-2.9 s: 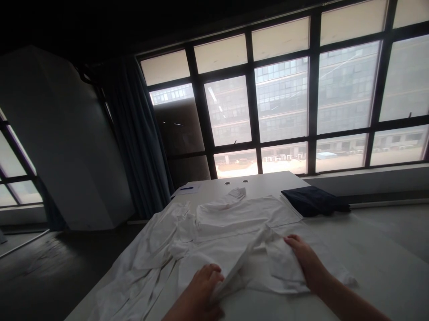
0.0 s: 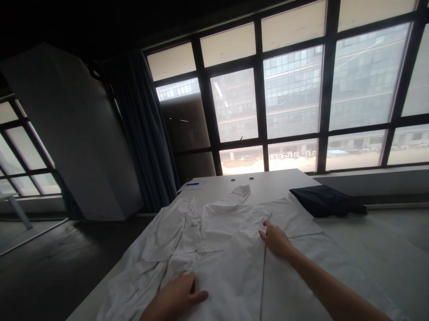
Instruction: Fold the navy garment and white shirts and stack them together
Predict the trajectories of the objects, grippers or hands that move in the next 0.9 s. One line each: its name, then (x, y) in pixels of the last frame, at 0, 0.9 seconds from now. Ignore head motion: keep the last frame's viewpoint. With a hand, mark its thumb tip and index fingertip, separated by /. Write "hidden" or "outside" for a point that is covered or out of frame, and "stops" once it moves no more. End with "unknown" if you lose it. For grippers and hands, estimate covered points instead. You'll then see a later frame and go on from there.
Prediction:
left hand: (205, 292)/(196, 292) outside/(191, 307)
right hand: (262, 230)/(263, 225) (265, 226)/(265, 212)

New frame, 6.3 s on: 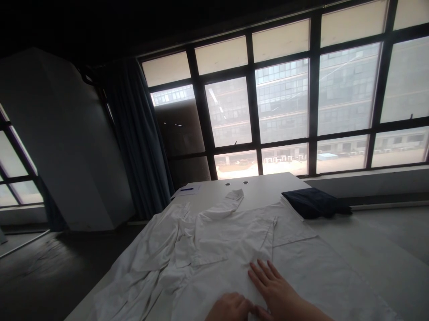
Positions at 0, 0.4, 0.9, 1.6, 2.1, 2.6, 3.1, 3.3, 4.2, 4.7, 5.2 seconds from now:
white shirt: (248, 259) (248, 257) (246, 257) (251, 263) (250, 263) (254, 268) (255, 268) (255, 272) (260, 272) stops
crumpled white shirts: (147, 260) (147, 260) (147, 260) (147, 260) (147, 260) (147, 260) (147, 260) (147, 260) (148, 256) (150, 250) (149, 253)
left hand: (251, 313)/(250, 311) (258, 319)/(261, 297) outside/(266, 305) outside/(246, 307) unknown
right hand: (258, 312)/(247, 274) (258, 276)/(248, 258) (246, 232)/(249, 221) (256, 240)/(259, 227) (271, 239)/(270, 227) (274, 256)/(273, 242) (300, 240)/(301, 228) (305, 246)/(305, 232) unknown

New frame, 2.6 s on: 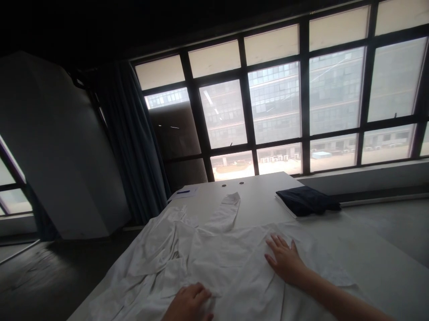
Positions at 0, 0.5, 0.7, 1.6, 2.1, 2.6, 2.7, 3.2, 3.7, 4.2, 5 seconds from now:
white shirt: (248, 266) (250, 266) (249, 269) (254, 269) (254, 269) (254, 269) (254, 269) (254, 269) (256, 270) stops
crumpled white shirts: (142, 262) (142, 262) (142, 262) (143, 260) (145, 254) stops
left hand: (210, 308)/(215, 287) (203, 289)/(205, 264) (201, 305)/(204, 274) (183, 255)/(187, 252) (165, 245)/(167, 251) (193, 249)/(194, 245) (192, 249)/(191, 249) (176, 252)/(177, 256) (201, 252)/(199, 254) (193, 259)/(193, 260) (221, 222)/(219, 222)
right hand: (268, 253)/(267, 240) (293, 236)/(294, 225) (297, 242)/(298, 229) unknown

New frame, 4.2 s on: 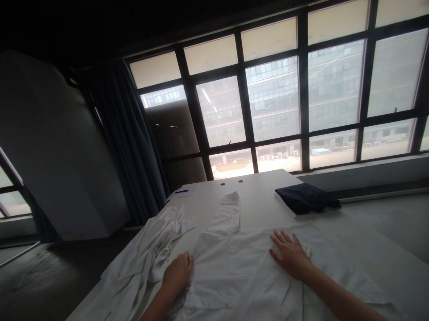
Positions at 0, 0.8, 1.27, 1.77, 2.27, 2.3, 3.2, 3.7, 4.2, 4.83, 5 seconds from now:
left hand: (190, 261)/(190, 262) (219, 222)/(217, 223) (221, 214)/(221, 215) (216, 241)/(208, 243) unknown
right hand: (271, 250)/(271, 236) (271, 250)/(270, 236) (271, 250)/(270, 236) (271, 250)/(270, 237) (271, 251)/(270, 237) (271, 251)/(270, 237) (272, 251)/(271, 237) (256, 242)/(254, 241) (242, 235)/(238, 232) (238, 240)/(233, 232) (237, 240)/(233, 232)

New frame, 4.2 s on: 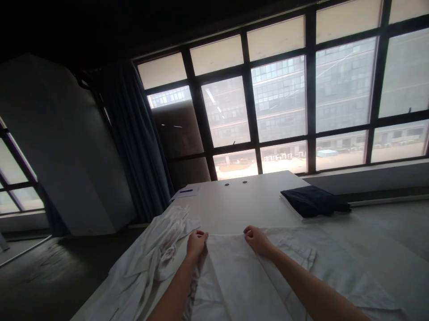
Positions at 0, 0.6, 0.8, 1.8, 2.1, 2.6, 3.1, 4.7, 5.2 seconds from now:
left hand: (208, 233)/(204, 235) (205, 234)/(204, 235) (206, 232)/(205, 234) (237, 245)/(235, 233) (217, 245)/(210, 233) (207, 252)/(198, 240) (193, 244)/(192, 240) (234, 266)/(229, 250) (233, 266)/(229, 250)
right hand: (248, 237)/(244, 234) (244, 242)/(239, 234) (243, 242)/(239, 233) (243, 242)/(240, 230) (250, 248)/(250, 234) (312, 269)/(312, 250) (293, 253)/(294, 238) unknown

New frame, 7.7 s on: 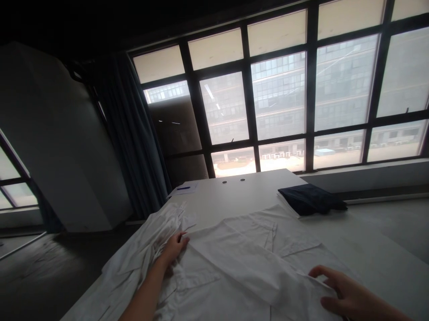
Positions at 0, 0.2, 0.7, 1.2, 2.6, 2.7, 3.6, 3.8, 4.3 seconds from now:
white shirt: (249, 266) (250, 266) (250, 267) (254, 273) (261, 270) (260, 270) (253, 269) stops
right hand: (324, 299)/(309, 277) (328, 300)/(313, 273) (320, 288)/(311, 274) (344, 312)/(330, 298) (348, 313)/(345, 313) (348, 315)/(345, 314) (290, 320)/(275, 303) outside/(273, 303) (292, 310)/(277, 289)

